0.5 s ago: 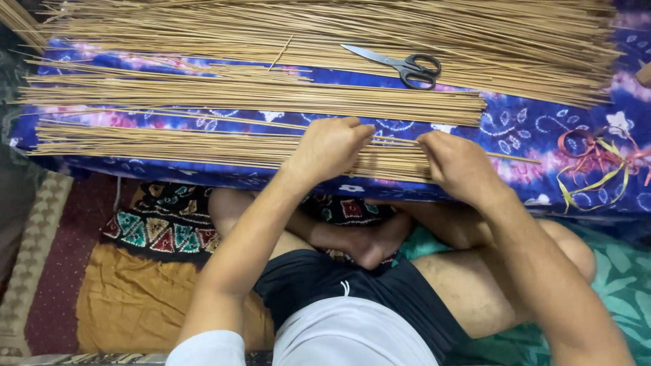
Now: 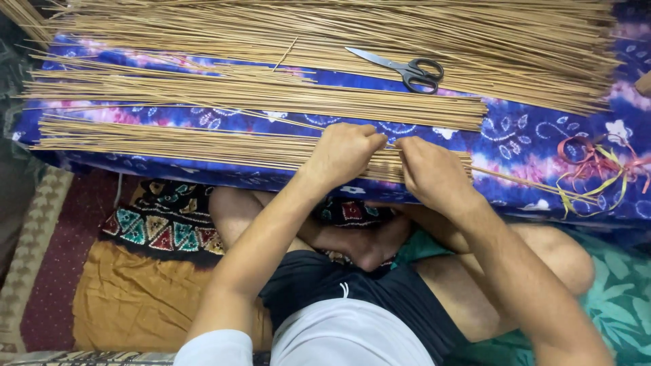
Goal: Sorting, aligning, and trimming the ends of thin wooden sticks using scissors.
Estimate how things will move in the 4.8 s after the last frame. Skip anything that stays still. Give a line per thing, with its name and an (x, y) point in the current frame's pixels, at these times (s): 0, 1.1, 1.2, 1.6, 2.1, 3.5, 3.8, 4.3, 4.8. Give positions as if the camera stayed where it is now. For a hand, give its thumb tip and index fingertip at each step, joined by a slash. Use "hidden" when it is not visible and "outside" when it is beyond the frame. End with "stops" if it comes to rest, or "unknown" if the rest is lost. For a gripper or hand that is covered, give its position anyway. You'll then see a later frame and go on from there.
black-handled scissors: (404, 70) (404, 70) (404, 70) (404, 70) (404, 70) (413, 73) (412, 68) (372, 87) (370, 91)
long thin wooden stick: (395, 148) (465, 170) (466, 171) (470, 211) (430, 173) (432, 204) stops
left hand: (379, 141)/(376, 146) (344, 132)/(349, 109) (345, 131)/(349, 107) (385, 155)/(393, 128) (355, 117)/(335, 85) (355, 110)/(365, 102) stops
right hand: (405, 160)/(400, 153) (457, 169)/(449, 167) (453, 168)/(443, 164) (408, 178)/(394, 163) (426, 161)/(403, 148) (445, 94)/(442, 74) (413, 99)/(451, 84) (386, 112)/(419, 90) (397, 95)/(406, 83)

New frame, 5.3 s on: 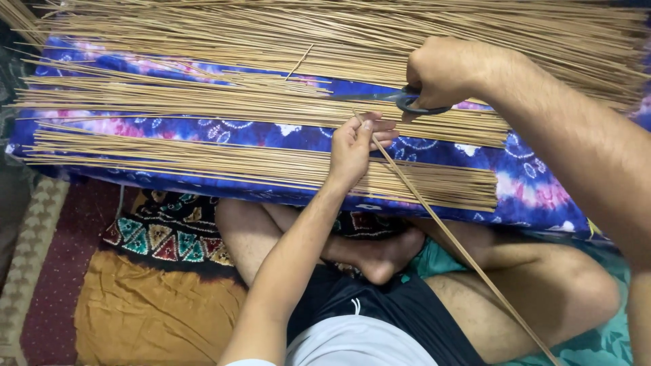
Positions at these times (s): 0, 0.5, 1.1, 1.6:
black-handled scissors: (393, 98) (422, 83) (430, 78) (430, 78)
long thin wooden stick: (448, 232) (448, 233) (482, 180) (482, 182)
left hand: (368, 124)/(380, 117) (366, 121)/(377, 116) (292, 85)/(298, 72) (393, 160)/(392, 161)
right hand: (407, 122)/(429, 99) (462, 91)/(455, 78) (433, 164)/(423, 174) (417, 169)/(417, 174)

